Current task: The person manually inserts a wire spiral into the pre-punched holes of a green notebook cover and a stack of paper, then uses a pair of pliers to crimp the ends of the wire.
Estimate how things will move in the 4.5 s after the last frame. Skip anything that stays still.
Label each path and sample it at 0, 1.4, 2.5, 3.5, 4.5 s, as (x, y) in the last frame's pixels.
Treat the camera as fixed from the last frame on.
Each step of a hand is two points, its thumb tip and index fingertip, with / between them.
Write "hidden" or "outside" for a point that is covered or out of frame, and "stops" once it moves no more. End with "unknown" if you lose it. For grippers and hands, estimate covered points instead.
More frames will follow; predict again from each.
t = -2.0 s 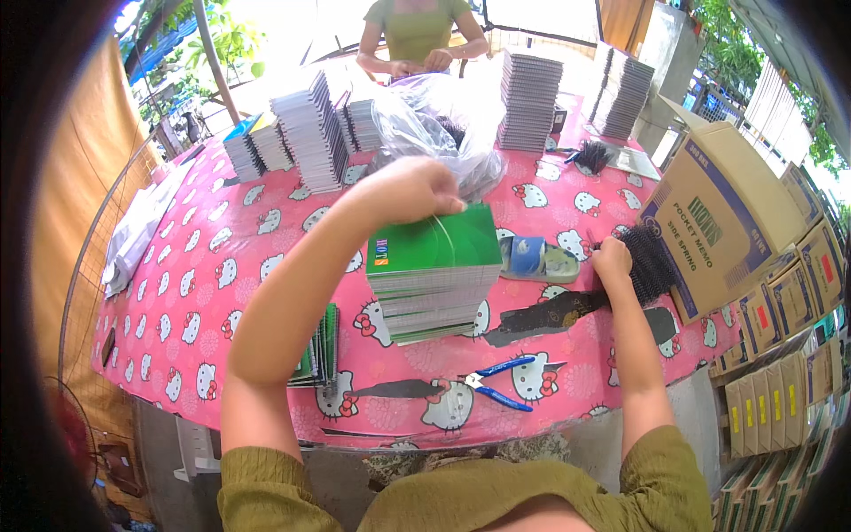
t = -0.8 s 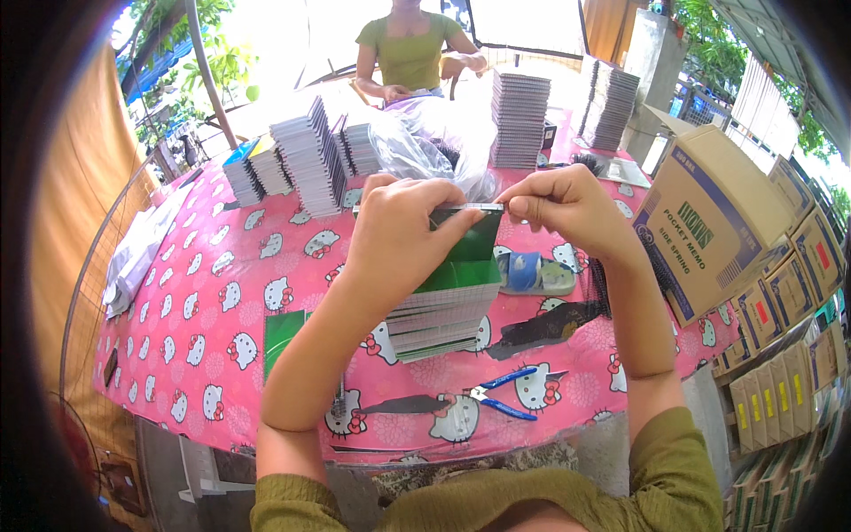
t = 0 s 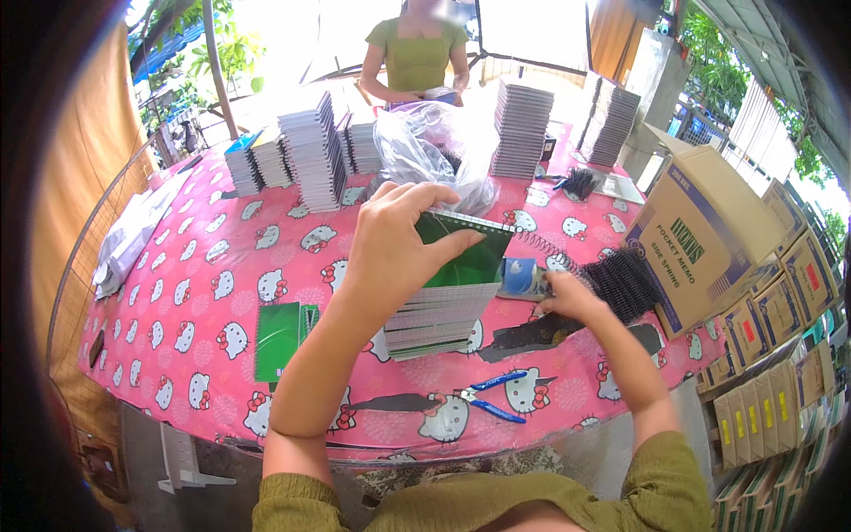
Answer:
blue and grey slipper: (529, 279) (470, 173) (520, 292) stops
blue-handled pliers: (489, 395) (489, 395) (500, 346) (490, 362) (497, 390)
green notebook: (456, 246) (467, 230) (436, 273) (306, 288) (271, 342)
black wire spiral: (548, 249) (467, 203) (475, 274) (318, 281) hidden
left hand: (468, 232)/(452, 207) (415, 222)/(399, 187) (459, 330)/(463, 314) (277, 303)/(260, 282) (463, 247)/(454, 234)
right hand: (536, 308)/(545, 279) (498, 192)/(491, 164) (502, 369)/(518, 323) (492, 386)/(499, 354) (560, 245)/(556, 234)

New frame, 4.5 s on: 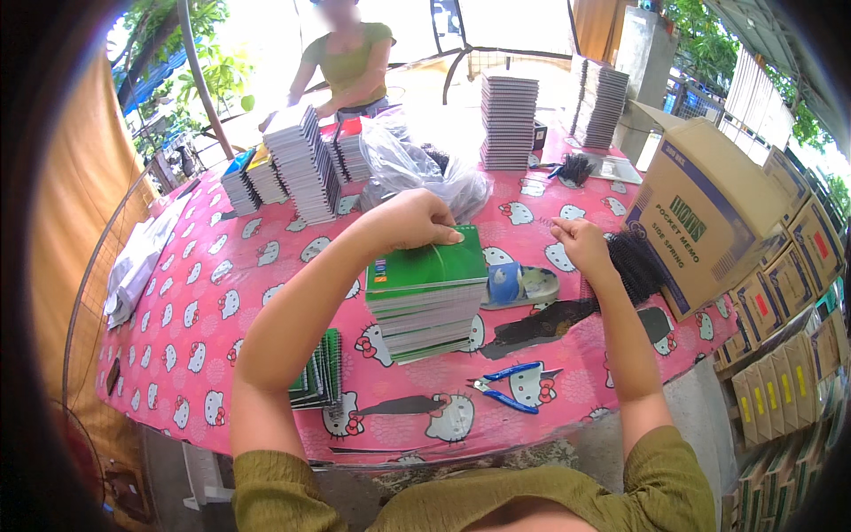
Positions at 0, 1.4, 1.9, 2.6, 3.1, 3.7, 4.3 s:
blue and grey slipper: (519, 285) (519, 285) (534, 238) (488, 184) (446, 172) (528, 246) (520, 268)
blue-handled pliers: (503, 386) (503, 386) (503, 386) (503, 386) (503, 386) (503, 386) (508, 350)
green notebook: (425, 262) (428, 256) (450, 252) (445, 247) (437, 241) (437, 240) (419, 276)
black wire spiral: (553, 223) (529, 236) (553, 236) (522, 216) (457, 204) (462, 208) (461, 275)
left hand: (456, 245)/(448, 232) (453, 240)/(435, 212) (471, 235)/(444, 212) (467, 233)/(436, 186) (420, 226)/(378, 182) (410, 228)/(397, 208) (443, 320)/(435, 307)
right hand: (559, 234)/(555, 222) (523, 193)/(512, 185) (535, 259)/(538, 233) (523, 202)/(512, 172) (489, 193)/(470, 157) (527, 257)/(541, 238) (508, 374)/(511, 334)

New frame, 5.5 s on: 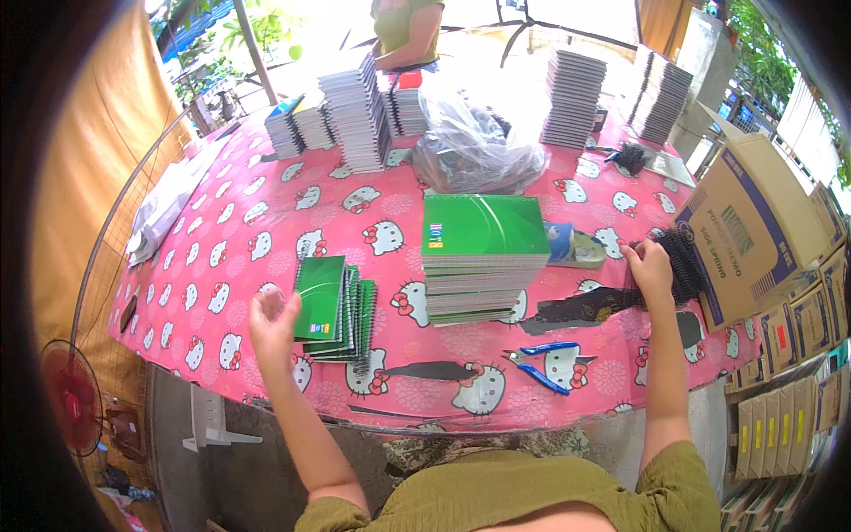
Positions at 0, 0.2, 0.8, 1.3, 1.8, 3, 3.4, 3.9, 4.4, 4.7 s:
blue and grey slipper: (572, 247) (572, 247) (572, 247) (572, 247) (572, 247) (649, 148) (575, 133) (549, 112) (573, 255) (568, 262)
green notebook: (484, 225) (484, 225) (500, 211) (504, 212) (514, 211) (522, 212) (524, 207) (513, 199) (478, 169) (478, 234)
black wire spiral: hidden (629, 248) (616, 210) (582, 198) (581, 197) (600, 212) (555, 184) (506, 172) (485, 150) (515, 235)
left hand: (292, 292)/(278, 287) (420, 183)/(416, 162) (519, 194)/(516, 178) (533, 195)/(519, 184) (532, 199)/(521, 176) (537, 208)/(512, 169) (516, 193)/(486, 134) (455, 186)/(438, 150) (481, 178)/(457, 167) (506, 284)/(501, 270)
right hand: (620, 255)/(634, 258) (630, 257)/(638, 255) (609, 218)/(609, 203) (574, 197)/(565, 185) (565, 192)/(570, 184) (596, 190)/(588, 157) (586, 177)/(569, 139) (540, 159)/(530, 133) (570, 280)/(586, 252) (535, 368)/(546, 336)

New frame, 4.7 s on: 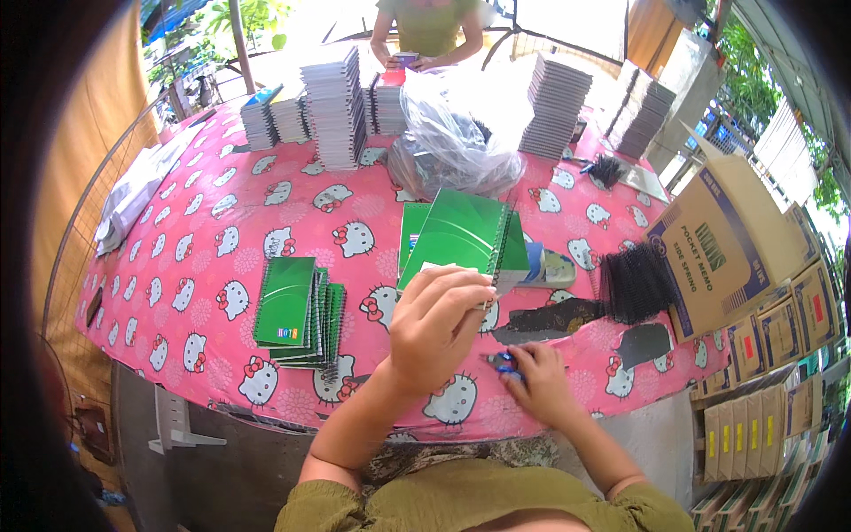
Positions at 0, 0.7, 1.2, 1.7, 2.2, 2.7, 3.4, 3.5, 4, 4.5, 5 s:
blue-handled pliers: (507, 364) (507, 339) (534, 356) stops
green notebook: (456, 239) (425, 244) (293, 322) (312, 315) (336, 390) hidden hidden hidden hidden hidden hidden
black wire spiral: (499, 243) (430, 237) (321, 319) hidden hidden hidden hidden hidden hidden hidden hidden
stack of green spiral-bound notebooks: (299, 313) (299, 313) (299, 313) (306, 322) (348, 369) (534, 422) (525, 428) (524, 431) (514, 437) (518, 427) (520, 429)
left hand: (486, 293)/(484, 280) (393, 269)/(381, 254) (307, 276)/(304, 241) (299, 287)/(310, 300) (343, 414)/(346, 356) (484, 442)/(535, 352) (470, 458)/(550, 367) (469, 461)/(549, 371) (464, 456)/(545, 371) (470, 454)/(542, 375) (467, 462)/(524, 372)
right hand: (507, 376)/(518, 345) (507, 357)/(511, 328) (422, 392)/(425, 352) (306, 288)/(309, 310) (348, 431)/(414, 326) (461, 463)/(579, 418) (454, 460)/(560, 433) (455, 456)/(548, 427) (461, 444)/(519, 416) (456, 454)/(525, 416) (455, 457)/(541, 412)

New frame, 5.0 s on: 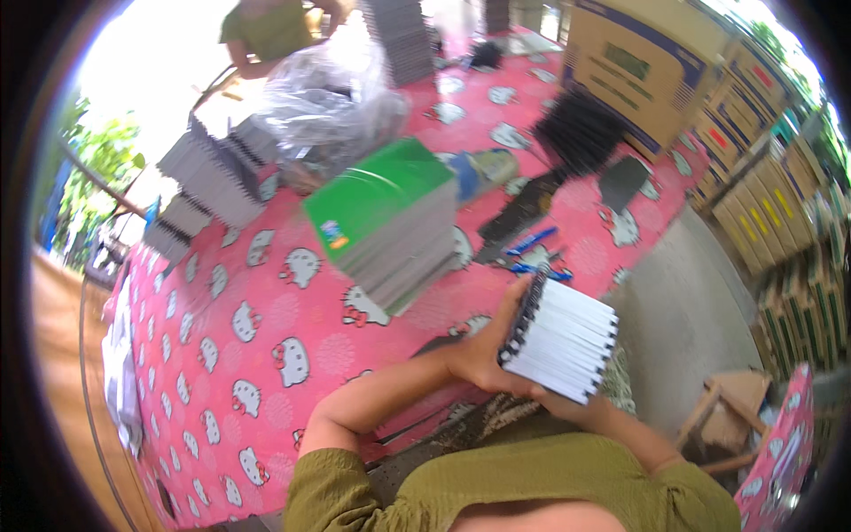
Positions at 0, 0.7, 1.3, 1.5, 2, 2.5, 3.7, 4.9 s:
green notebook: hidden (275, 377) (286, 363) (279, 365) (283, 365) (275, 375) hidden (268, 374)
green notebook: (378, 194) (378, 194) (378, 194) (378, 194) (378, 194) (378, 194) (373, 204) (135, 294)
stack of green spiral-bound notebooks: (558, 338) (280, 377) (296, 367) (290, 369) (295, 368) (284, 378) (290, 372) (290, 372)
left hand: (531, 399)/(527, 280) (259, 352)/(276, 345) (252, 339)/(286, 344) (236, 370)/(274, 356) (233, 386)/(251, 336) unknown
right hand: (517, 400)/(568, 308) (269, 378)/(285, 331) (325, 331)/(326, 317) (315, 338)/(315, 319) (316, 340)/(313, 314) (301, 362)/(298, 316) (530, 138)/(529, 134) (662, 317)/(644, 325)

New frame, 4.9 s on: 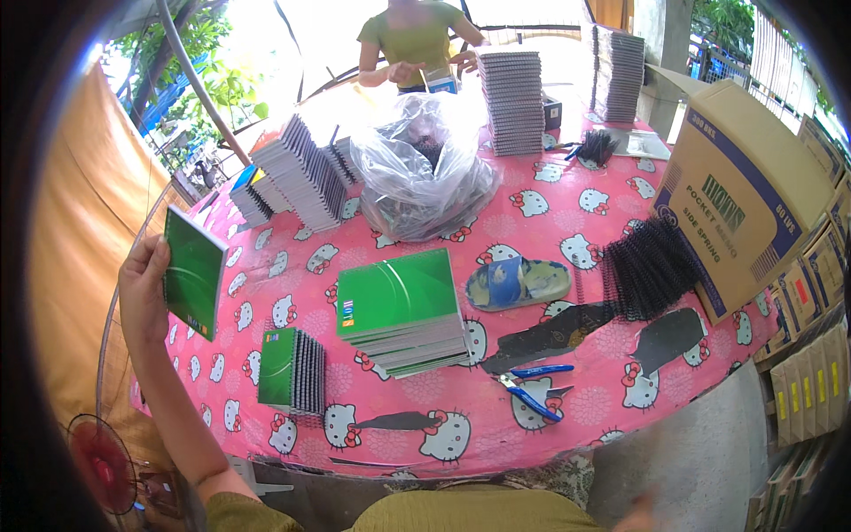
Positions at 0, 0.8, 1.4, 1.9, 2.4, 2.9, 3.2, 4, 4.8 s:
green notebook: (194, 273) (195, 301) (202, 309) (201, 313) (200, 317) (187, 297) (182, 306) (206, 322) (284, 277)
left hand: (161, 241)/(171, 239) (158, 270)/(168, 270) (163, 282)/(172, 279) (164, 287)/(173, 283) (160, 290)/(171, 286) (152, 260)/(163, 259) (147, 276)/(158, 272) (169, 291)/(179, 286) (264, 238)/(266, 233)
right hand: (665, 467)/(646, 467) (603, 441)/(571, 447) (590, 432)/(558, 442) (587, 420)/(555, 432) (608, 446)/(575, 457) (743, 428)/(711, 390) (735, 423)/(710, 391) (588, 435)/(569, 442) (588, 474)/(594, 469)

